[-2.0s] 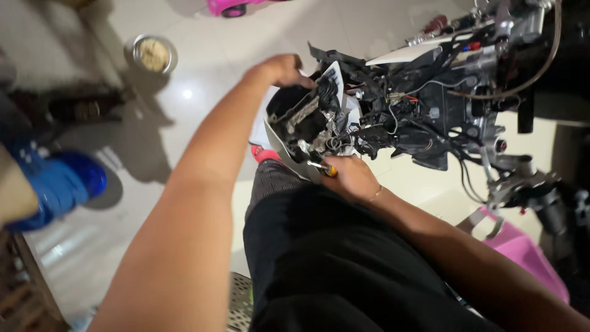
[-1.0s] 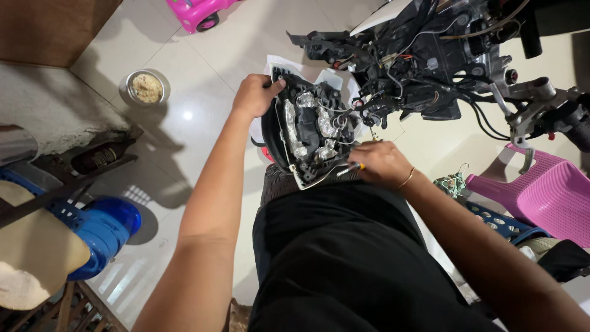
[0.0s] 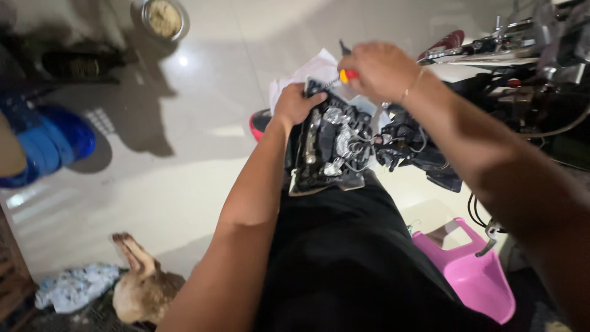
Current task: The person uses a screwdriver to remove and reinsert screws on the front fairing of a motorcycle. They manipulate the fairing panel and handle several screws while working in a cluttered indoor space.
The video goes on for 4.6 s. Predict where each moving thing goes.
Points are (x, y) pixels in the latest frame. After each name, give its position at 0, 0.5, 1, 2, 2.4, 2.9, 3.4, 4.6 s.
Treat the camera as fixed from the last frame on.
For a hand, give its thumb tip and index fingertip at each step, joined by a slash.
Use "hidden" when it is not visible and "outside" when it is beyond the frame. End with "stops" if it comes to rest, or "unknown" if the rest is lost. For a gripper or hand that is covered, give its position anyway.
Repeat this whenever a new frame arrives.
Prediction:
red and yellow screwdriver: (346, 76) (319, 79) (316, 85) hidden hidden hidden hidden hidden
right hand: (354, 78)/(344, 72) (329, 79)/(321, 79) (329, 84)/(319, 82) (321, 95)/(312, 80) (327, 92)/(316, 76) (306, 83)/(318, 78) (316, 89)/(325, 76) (324, 95)/(331, 83)

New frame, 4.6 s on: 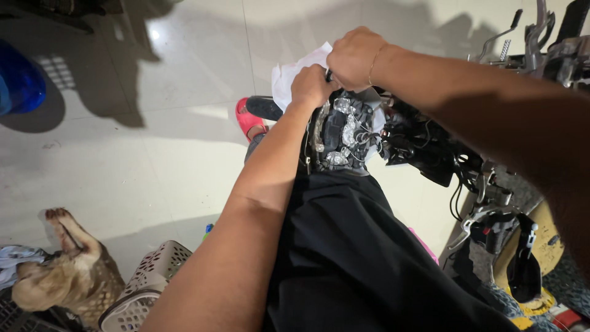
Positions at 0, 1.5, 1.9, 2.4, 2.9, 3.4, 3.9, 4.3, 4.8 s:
right hand: (346, 79)/(354, 69) (338, 68)/(351, 65) (348, 76)/(350, 61) (355, 69)/(350, 59) (344, 76)/(356, 67) (337, 74)/(349, 65) (359, 80)/(341, 60) (346, 76)/(350, 62) (347, 80)/(349, 53)

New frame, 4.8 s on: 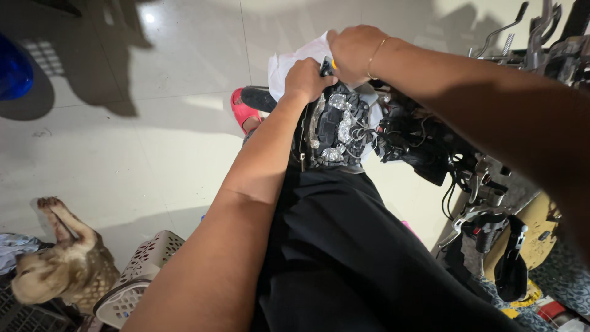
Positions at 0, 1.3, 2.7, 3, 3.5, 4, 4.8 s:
red and yellow screwdriver: (334, 65) hidden (342, 61) (348, 59) (358, 56) (366, 28) (408, 144)
left hand: (336, 81)/(321, 80) (339, 79)/(322, 79) (340, 78)/(322, 80) (339, 78)/(321, 78) (349, 73)/(336, 67) (349, 71)/(339, 66) (334, 83)/(313, 45)
right hand: (343, 75)/(345, 47) (342, 72)/(348, 55) (342, 67)/(352, 54) (341, 64)/(353, 55) (356, 63)/(368, 51) (360, 36)/(371, 26) (400, 146)/(401, 142)

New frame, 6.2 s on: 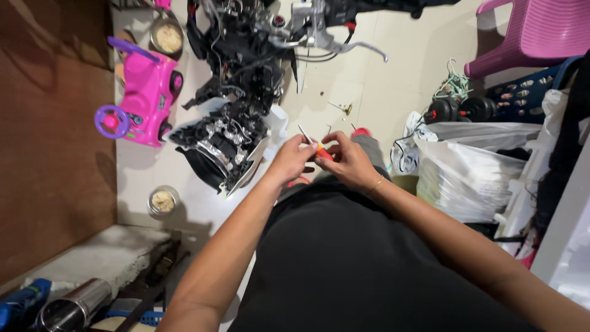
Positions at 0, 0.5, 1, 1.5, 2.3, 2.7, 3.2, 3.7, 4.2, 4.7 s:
red and yellow screwdriver: (320, 151) (395, 101) outside outside outside outside outside outside outside outside
left hand: (315, 145)/(316, 147) (396, 95)/(393, 101) outside outside outside outside outside outside outside outside
right hand: (319, 160)/(326, 143) (399, 105)/(395, 100) outside outside outside outside outside outside outside outside

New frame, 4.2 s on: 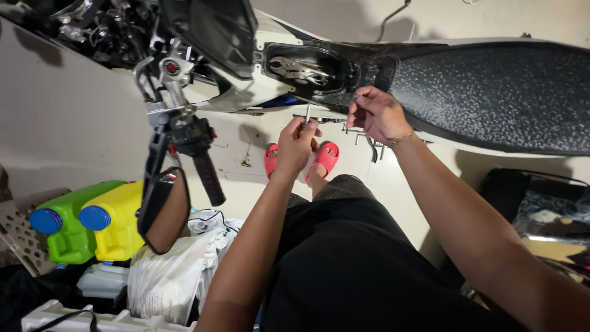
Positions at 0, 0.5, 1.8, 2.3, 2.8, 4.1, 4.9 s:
red and yellow screwdriver: (307, 120) (298, 139) outside outside outside outside outside
small metal screw: (355, 99) (335, 105) outside hidden hidden outside outside
left hand: (313, 121)/(316, 123) (305, 139)/(308, 142) outside (45, 323)/(45, 317) outside outside outside
right hand: (360, 97)/(356, 95) (341, 103)/(341, 99) outside/(116, 322) outside outside outside outside

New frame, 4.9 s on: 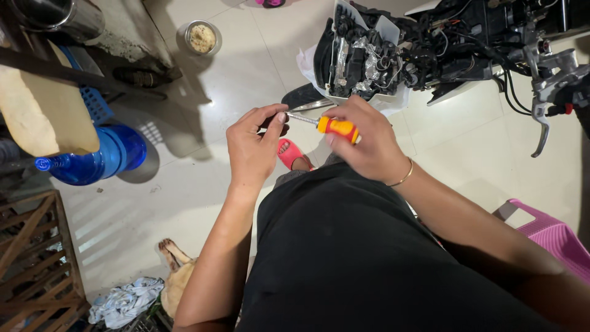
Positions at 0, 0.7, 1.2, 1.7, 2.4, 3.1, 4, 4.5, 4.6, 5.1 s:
red and yellow screwdriver: (331, 126) (399, 85) (411, 75) (356, 52) (336, 61) (338, 68) (344, 93) (346, 97) stops
front fairing with headlight housing: (358, 55) (358, 55) (358, 55) (358, 55) (355, 61) (351, 63) (352, 65) (355, 70) stops
small metal screw: (285, 113) (344, 75) (372, 69) hidden hidden hidden hidden hidden hidden hidden
left hand: (282, 115)/(285, 106) (340, 77)/(343, 67) (371, 78)/(369, 62) (333, 82)/(330, 77) (333, 95)/(330, 89) (331, 91)/(331, 94) (335, 79)/(320, 94) (336, 96)/(324, 102) (335, 96)/(321, 100) (324, 93)/(319, 96)
right hand: (330, 137)/(330, 119) (394, 97)/(396, 74) (409, 79)/(404, 74) (359, 60)/(355, 50) (340, 70)/(343, 62) (343, 77)/(347, 69) (349, 100)/(343, 91) (349, 103)/(345, 93) stops

